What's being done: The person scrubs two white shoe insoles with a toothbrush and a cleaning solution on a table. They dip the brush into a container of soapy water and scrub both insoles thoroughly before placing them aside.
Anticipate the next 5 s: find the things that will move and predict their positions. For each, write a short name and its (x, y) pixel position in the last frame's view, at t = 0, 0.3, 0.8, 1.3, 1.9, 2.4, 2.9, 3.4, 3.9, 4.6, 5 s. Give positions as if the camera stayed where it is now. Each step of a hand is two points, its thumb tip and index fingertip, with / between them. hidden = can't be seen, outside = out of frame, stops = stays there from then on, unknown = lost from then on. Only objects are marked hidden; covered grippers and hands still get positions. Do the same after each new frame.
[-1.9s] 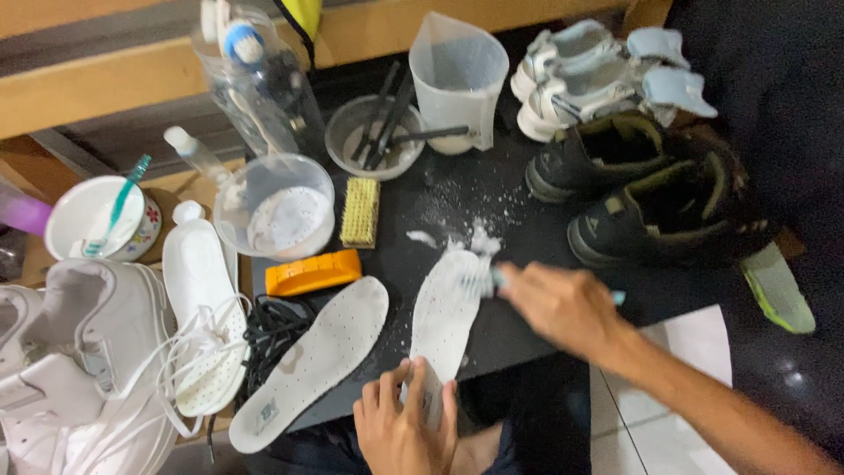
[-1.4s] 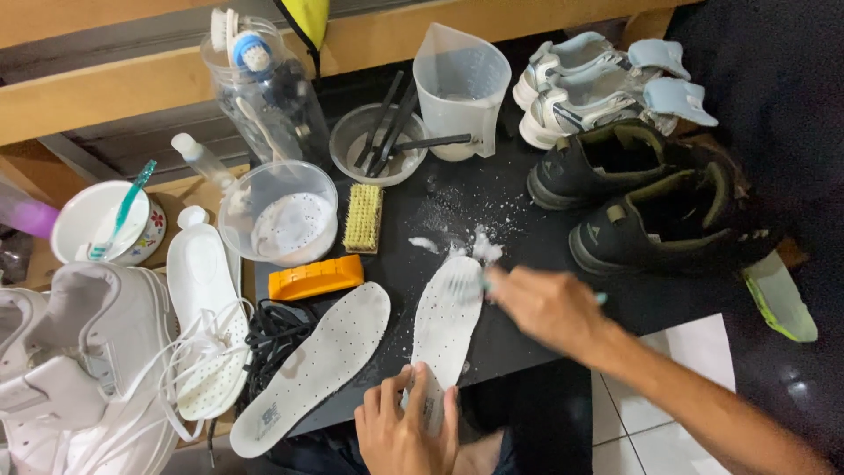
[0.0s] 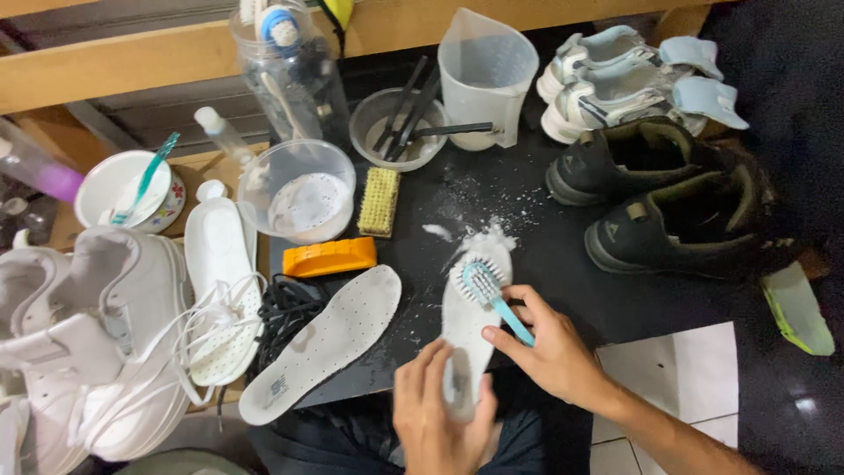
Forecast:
light blue scrub brush with white bristles: (497, 302) (527, 252) (524, 259) (361, 197) (341, 178) (336, 146) (342, 180) (503, 289) (508, 288) (515, 302) (496, 338)
white perforated insole: (471, 323) (508, 282) (506, 285) (462, 262) stops
white perforated insole: (326, 343) (326, 343) (325, 346) (410, 325) (429, 315) (431, 308) (425, 302) (425, 305) stops
left hand: (486, 388)/(453, 350) (408, 375)/(375, 342) (337, 377)/(302, 363) (408, 382)/(387, 345) (435, 353)/(406, 318) (436, 353)/(407, 319) (429, 353)/(397, 314) (426, 354)/(396, 324) (424, 357)/(396, 329) (428, 357)/(387, 330) (429, 360)/(385, 333)
right hand: (490, 338)/(496, 300) (532, 277)/(534, 256) (531, 279)/(537, 257) (378, 210)/(363, 187) (337, 184)/(337, 184) (337, 153)/(332, 139) (357, 190)/(347, 185) (481, 285)/(474, 259) (481, 281)/(480, 261) (489, 287)/(495, 286) (470, 332)/(462, 308)

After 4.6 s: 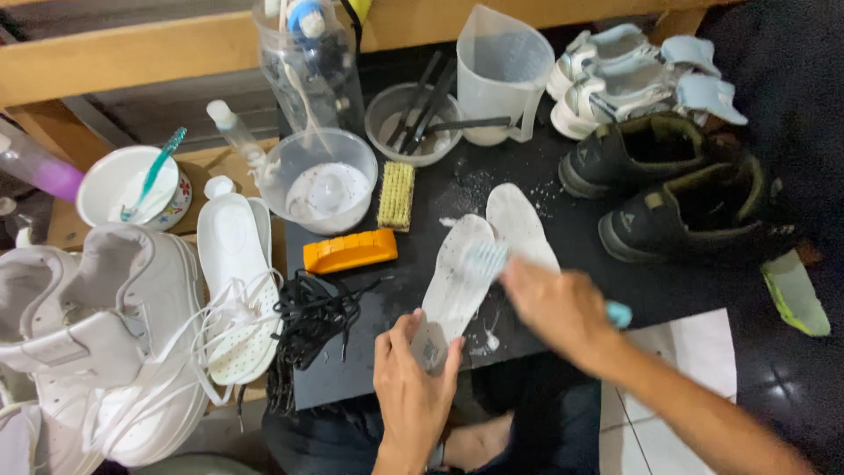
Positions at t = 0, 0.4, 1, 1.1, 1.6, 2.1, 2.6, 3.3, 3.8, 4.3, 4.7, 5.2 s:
light blue scrub brush with white bristles: (541, 286) (524, 322) (532, 294) (532, 290) (526, 274) (525, 260) (519, 256) (518, 249) (521, 248) (522, 247) (499, 301) (528, 266)
right hand: (514, 272)/(520, 271) (496, 317)/(488, 294) (500, 284)/(510, 284) (498, 281)/(506, 269) (501, 272)/(502, 251) (506, 254)/(504, 249) (493, 248)/(496, 227) (485, 242)/(500, 232) (492, 243)/(502, 231) (494, 240)/(500, 221) (474, 306)/(468, 290) (510, 267)/(498, 247)

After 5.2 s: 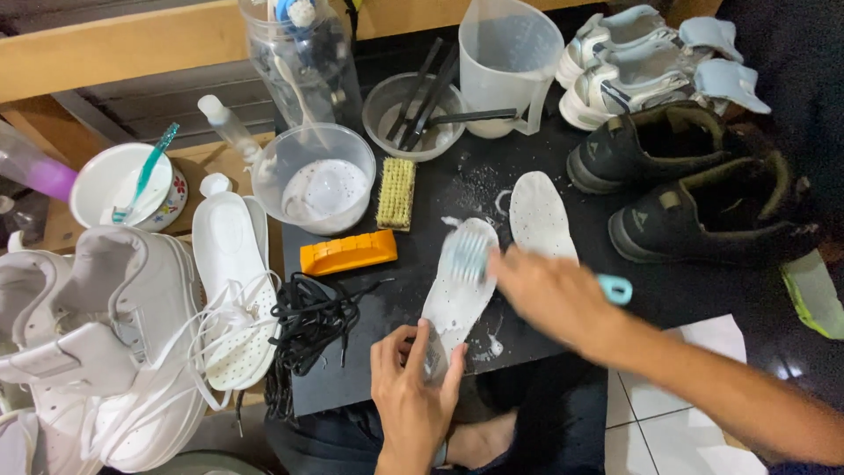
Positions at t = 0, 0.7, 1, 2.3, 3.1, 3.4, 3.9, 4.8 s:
light blue scrub brush with white bristles: (534, 272) (525, 258) (519, 251) (494, 320) (534, 320) (536, 316) (535, 323) (534, 270)
left hand: (458, 350)/(427, 322) (456, 351)/(429, 325) (456, 350)/(429, 326) (455, 354)/(409, 348) (455, 356)/(409, 347) (453, 353)/(410, 346) (450, 353)/(409, 343) (450, 360)/(418, 343)
right hand: (515, 273)/(503, 252) (491, 263)/(495, 252) (492, 253)/(500, 248) (465, 327)/(458, 304) (500, 323)/(499, 305) (501, 319)/(497, 298) (504, 329)/(503, 308) (499, 278)/(497, 251)

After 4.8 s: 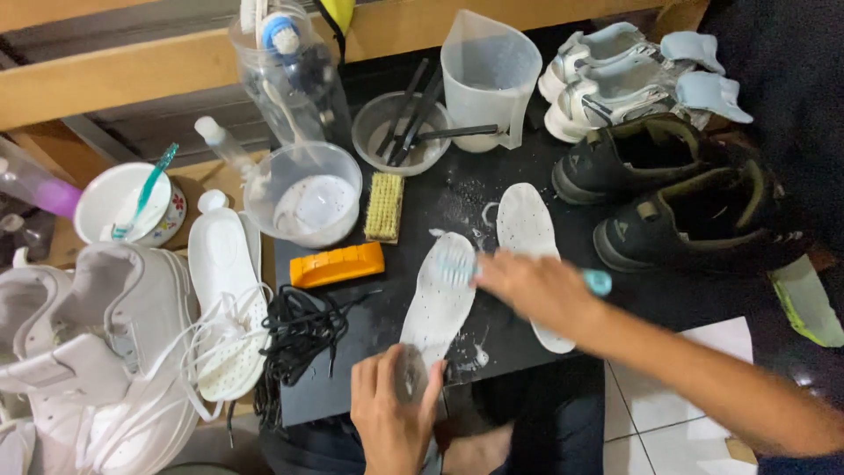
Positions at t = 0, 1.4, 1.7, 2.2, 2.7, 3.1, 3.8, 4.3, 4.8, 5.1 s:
light blue scrub brush with white bristles: (518, 274) (341, 146) (413, 158) (525, 281) (526, 303) (535, 258) (499, 261) (494, 255) (495, 249) (506, 236)
left hand: (436, 366)/(403, 350) (436, 345)/(427, 320) (429, 344)/(425, 319) (448, 338)/(423, 313) (446, 342)/(422, 317) (444, 344)/(422, 322) stops
right hand: (484, 283)/(482, 257) (320, 151)/(318, 139) (404, 151)/(400, 174) (497, 287)/(494, 279) (503, 309)/(490, 299) (504, 254)/(495, 244) (478, 261)/(465, 263) (470, 250)/(461, 252) (473, 249)/(464, 252) (481, 237)/(477, 228)

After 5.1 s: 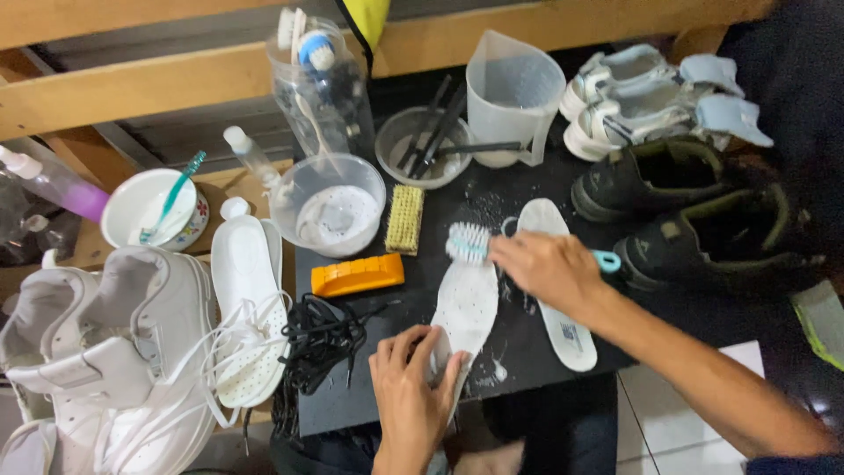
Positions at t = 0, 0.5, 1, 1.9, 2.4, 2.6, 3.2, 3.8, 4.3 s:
light blue scrub brush with white bristles: (527, 252) (528, 259) (527, 269) (519, 291) (517, 297) (522, 271) (516, 307) (555, 302) (514, 291)
left hand: (462, 357)/(440, 336) (462, 356)/(427, 337) (460, 361)/(426, 349) (463, 358)/(428, 342) (463, 360)/(427, 347) (463, 355)/(423, 342) stops
right hand: (502, 251)/(499, 243) (511, 252)/(508, 257) (505, 269)/(500, 271) (495, 292)/(501, 292) (492, 298)/(490, 296) (499, 277)/(492, 265) (492, 315)/(483, 300) (530, 299)/(513, 290) (492, 297)/(481, 296)

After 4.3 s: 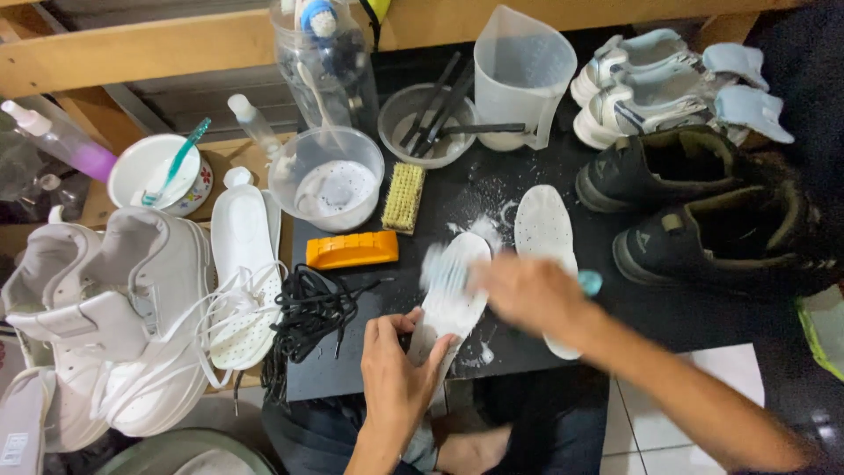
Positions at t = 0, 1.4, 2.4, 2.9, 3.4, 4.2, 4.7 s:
light blue scrub brush with white bristles: (506, 277) (624, 311) (538, 281) (530, 329) (537, 289) (518, 278) (493, 314)
left hand: (450, 339)/(409, 327) (470, 250)/(463, 233) (438, 377)/(401, 350) (435, 385)/(405, 358) (439, 381)/(410, 358) (435, 378)/(420, 353) (437, 376)/(421, 348)
right hand: (484, 282)/(473, 281) (610, 319)/(619, 292) (509, 271)/(503, 261) (496, 325)/(491, 322) (503, 288)/(504, 281) (496, 270)/(494, 268) (471, 319)/(462, 302)

